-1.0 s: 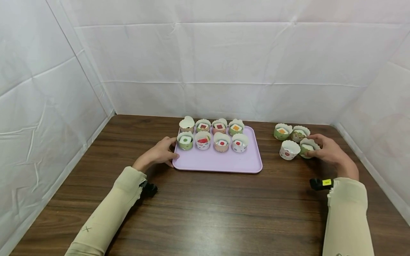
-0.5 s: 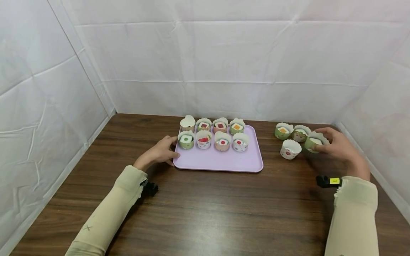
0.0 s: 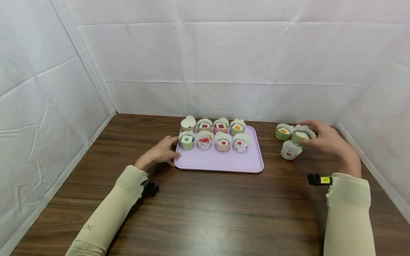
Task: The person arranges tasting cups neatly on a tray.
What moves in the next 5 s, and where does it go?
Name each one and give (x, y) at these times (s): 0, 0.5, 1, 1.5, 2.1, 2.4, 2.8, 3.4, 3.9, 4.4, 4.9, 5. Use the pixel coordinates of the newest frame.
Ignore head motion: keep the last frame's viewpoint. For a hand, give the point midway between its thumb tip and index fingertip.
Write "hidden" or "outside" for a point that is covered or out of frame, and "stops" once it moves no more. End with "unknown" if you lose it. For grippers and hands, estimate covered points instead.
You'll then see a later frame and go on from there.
green paper cup with plain white cube: (303, 136) (289, 135) (270, 136) (258, 138) (233, 141) (211, 145) (195, 151) (187, 154) stops
right hand: (297, 133) (283, 132) (266, 133) (254, 136) (230, 140) (209, 144) (194, 149) (189, 152) (189, 150) (189, 151) (192, 151) (194, 150)

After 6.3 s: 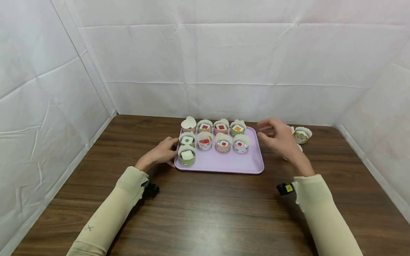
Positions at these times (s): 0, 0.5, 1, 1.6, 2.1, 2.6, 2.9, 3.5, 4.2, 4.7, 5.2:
white patterned paper cup with red-topped sample: (299, 149) (299, 149) (299, 149) (291, 151) (291, 151) (292, 151) (292, 151) (292, 148) (290, 143) (285, 141) (275, 138)
right hand: (259, 130) (284, 129) (286, 144) (286, 149) (286, 149) (287, 151) (287, 149) (287, 146) (286, 141) (282, 139) (271, 138)

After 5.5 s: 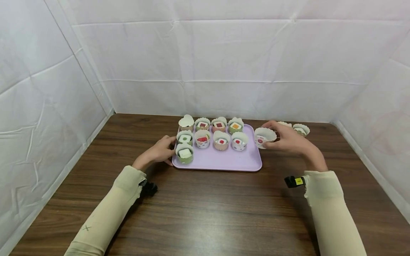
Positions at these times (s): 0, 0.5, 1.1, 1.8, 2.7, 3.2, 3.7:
white patterned paper cup with red-topped sample: (265, 138) (251, 137) (233, 142) (212, 146) (204, 153) stops
right hand: (262, 137) (248, 136) (232, 141) (211, 146) (205, 149) stops

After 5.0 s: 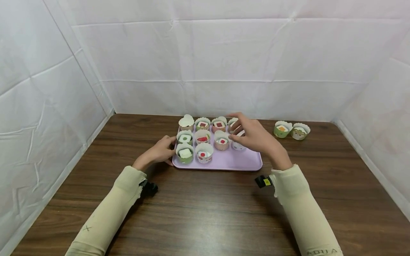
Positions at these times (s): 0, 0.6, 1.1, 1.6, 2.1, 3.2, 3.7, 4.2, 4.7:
right hand: (230, 127) (262, 123) (294, 124) (295, 130) (296, 134) (297, 140) (298, 139) (301, 134) (305, 129)

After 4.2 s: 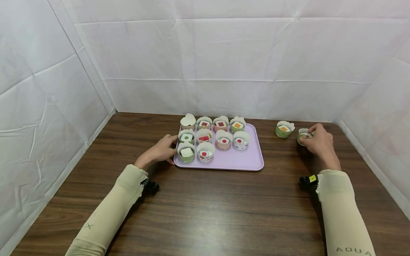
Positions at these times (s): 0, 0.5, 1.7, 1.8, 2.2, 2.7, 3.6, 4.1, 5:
cartoon paper cup with green-topped sample: (305, 137) (308, 134) (282, 125) (278, 126) (264, 131) (250, 137) (231, 149) (227, 152) (226, 154)
right hand: (303, 135) (307, 129) (278, 122) (274, 123) (259, 129) (246, 135) (228, 148) (225, 149) (225, 152)

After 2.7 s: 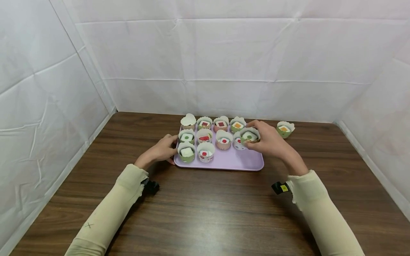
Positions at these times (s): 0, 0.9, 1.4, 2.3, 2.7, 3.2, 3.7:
cartoon paper cup with green-topped sample: (250, 137) (232, 149) (228, 152) stops
right hand: (246, 135) (229, 148) (226, 149) (225, 152) (227, 152) (227, 151) (230, 147)

